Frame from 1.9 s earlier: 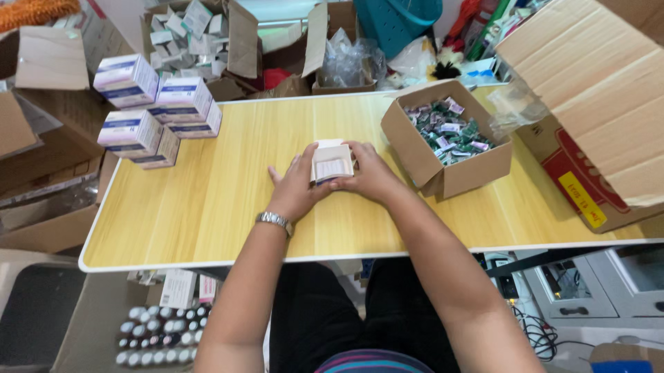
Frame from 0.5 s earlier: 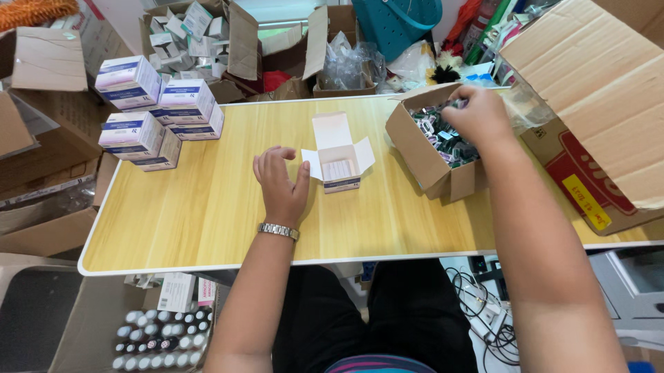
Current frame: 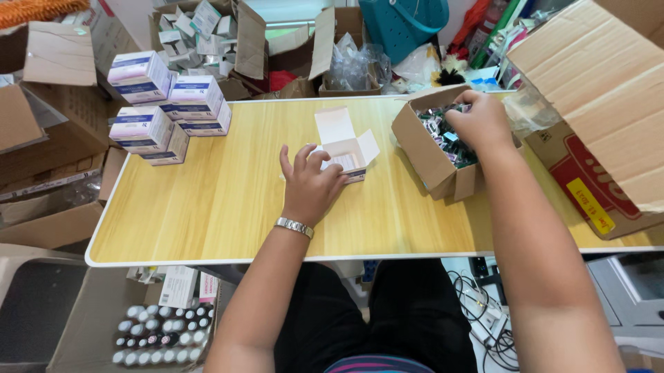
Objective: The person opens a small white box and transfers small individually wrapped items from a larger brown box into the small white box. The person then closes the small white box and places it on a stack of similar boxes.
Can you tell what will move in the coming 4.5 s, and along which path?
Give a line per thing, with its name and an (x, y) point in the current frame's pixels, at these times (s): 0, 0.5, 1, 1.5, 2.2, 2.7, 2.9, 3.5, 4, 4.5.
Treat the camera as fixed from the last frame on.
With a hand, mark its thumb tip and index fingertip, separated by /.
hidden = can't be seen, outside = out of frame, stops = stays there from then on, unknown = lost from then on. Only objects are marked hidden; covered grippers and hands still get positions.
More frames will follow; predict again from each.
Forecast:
small white box: (345, 161) (339, 148) stops
handful of green and purple packets: (462, 109) (374, 151) (354, 189) (365, 181) (372, 189) (376, 195) (376, 192) (380, 204) (372, 198) (372, 198)
left hand: (345, 178)/(338, 176) (337, 180)/(356, 178) (345, 171)/(358, 174) (359, 162)/(371, 164) (372, 160)/(375, 165) (377, 162)/(375, 165) (378, 167)/(377, 166) (377, 176)/(376, 171) (369, 171)/(369, 169) (354, 158)/(352, 151)
right hand: (451, 112)/(457, 106) (362, 159)/(360, 152) (345, 191)/(350, 179) (354, 178)/(360, 169) (378, 160)/(377, 155) (384, 159)/(385, 151) (386, 158)/(387, 149) (384, 160)/(378, 157) (379, 164)/(374, 160) (364, 181)/(362, 162)

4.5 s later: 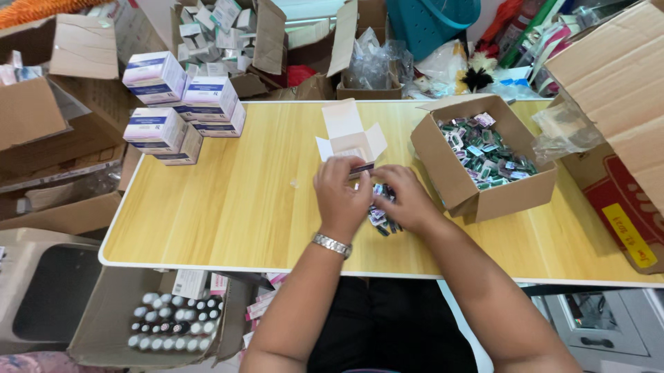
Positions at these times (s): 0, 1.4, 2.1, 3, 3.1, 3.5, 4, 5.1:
left hand: (365, 175)/(363, 168) (363, 193)/(361, 183) (361, 185)/(356, 179) (340, 148)/(339, 136) (347, 145)/(348, 132) (357, 126)/(354, 126) (346, 225)/(344, 203) (352, 184)/(348, 179)
right hand: (375, 197)/(374, 176) (375, 191)/(373, 184) (393, 155)/(389, 154) (369, 136)/(373, 133) (377, 129)/(381, 127) (368, 208)/(359, 184) (362, 161)/(361, 158) (376, 179)/(378, 172)

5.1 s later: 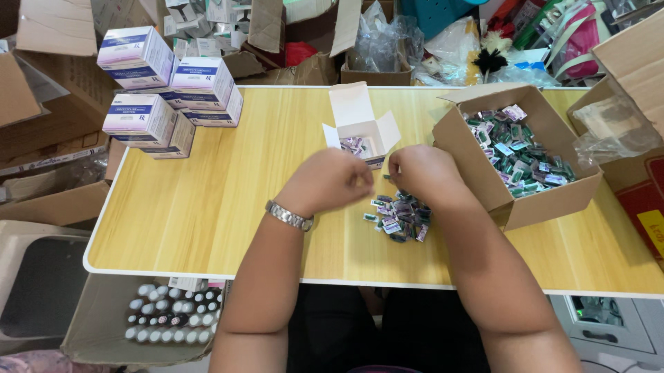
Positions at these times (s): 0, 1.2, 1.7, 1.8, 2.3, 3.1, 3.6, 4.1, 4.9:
left hand: (369, 191)/(364, 185) (368, 213)/(368, 210) (361, 155)/(355, 146) (364, 168)/(359, 165) (380, 212)/(375, 208) (386, 210)/(388, 199) (365, 157)/(360, 150) (379, 223)/(386, 213) (384, 232)/(376, 213)
right hand: (394, 182)/(395, 173) (387, 165)/(395, 159) (403, 194)/(407, 186) (394, 185)/(398, 182) (392, 175)/(398, 165) (384, 142)/(391, 130) (407, 185)/(408, 177) (379, 159)/(391, 146) (383, 150)/(385, 131)

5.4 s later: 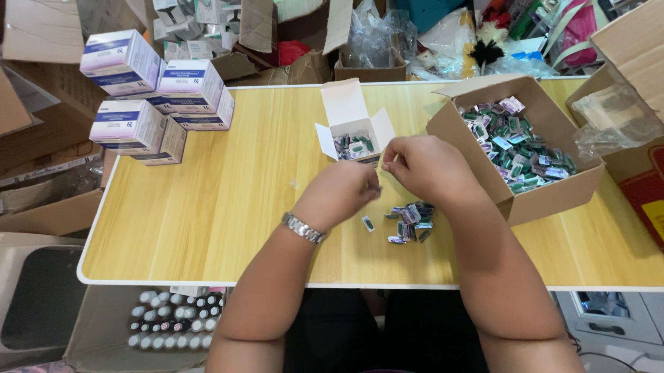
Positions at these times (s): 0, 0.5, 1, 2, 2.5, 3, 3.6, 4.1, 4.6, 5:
handful of green and purple packets: (410, 222) (410, 222) (399, 225) (387, 220) stops
handful of green and purple packets: hidden hidden hidden hidden hidden hidden (508, 127) (437, 145) (396, 190) (384, 197)
left hand: (377, 193)/(371, 189) (372, 172)/(368, 163) (374, 195)/(379, 184) (384, 180)/(374, 177) (384, 185)/(379, 176) (382, 189)/(376, 175) (384, 192)/(379, 177) (377, 202)/(377, 180) (375, 202)/(381, 182) (369, 203)/(378, 187)
right hand: (386, 166)/(389, 160) (400, 159)/(397, 158) (385, 251)/(409, 189) (481, 167)/(475, 139) (496, 134)/(498, 116) (481, 163)/(489, 140) (497, 144)/(501, 125) (423, 165)/(424, 150) (391, 205)/(392, 190) (378, 214)/(378, 188)

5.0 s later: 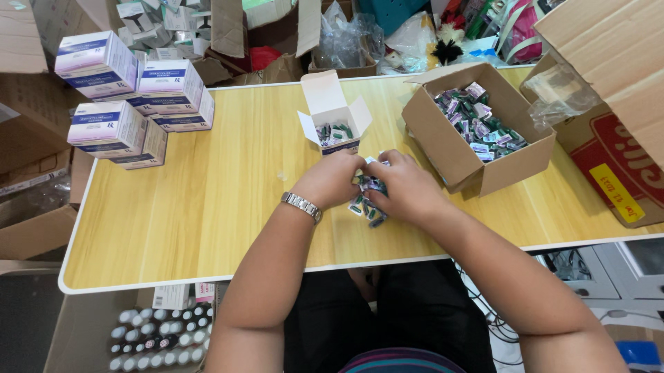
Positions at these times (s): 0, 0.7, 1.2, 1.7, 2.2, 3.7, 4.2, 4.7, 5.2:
left hand: (357, 188)/(364, 172) (352, 181)/(352, 179) (349, 179)/(354, 172) (351, 179)/(364, 162) (345, 148)/(346, 146) (353, 179)/(357, 172) (349, 181)/(351, 170) (340, 133)/(331, 123) (325, 191)/(324, 183)
right hand: (367, 195)/(365, 171) (373, 169)/(375, 147) (400, 182)/(396, 157) (370, 228)/(393, 167) (373, 161)/(376, 137) (372, 170)/(365, 147) (367, 167)/(367, 164) (362, 150)/(366, 147) (364, 163)/(358, 157)

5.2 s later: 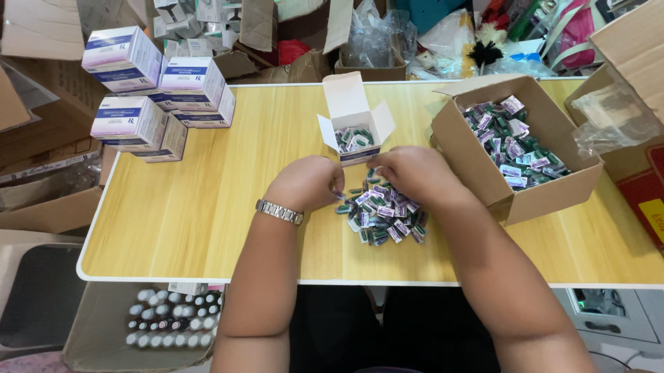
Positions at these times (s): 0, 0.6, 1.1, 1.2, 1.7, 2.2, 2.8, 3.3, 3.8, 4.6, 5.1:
left hand: (336, 199)/(336, 190) (356, 153)/(354, 150) (354, 187)/(350, 187) (353, 184)/(350, 186) (346, 136)/(348, 126) (355, 190)/(362, 179) (347, 161)/(344, 156) (362, 182)/(352, 181) (360, 195)/(351, 187) (354, 170)/(351, 167) (375, 210)/(370, 191)
right hand: (379, 172)/(373, 165) (370, 133)/(373, 119) (378, 175)/(375, 174) (375, 164)/(372, 160) (392, 184)/(389, 179) (381, 139)/(385, 123) (379, 185)/(376, 183) (385, 173)/(376, 165) (381, 140)/(385, 116) (377, 137)/(380, 124) (389, 194)/(387, 193)

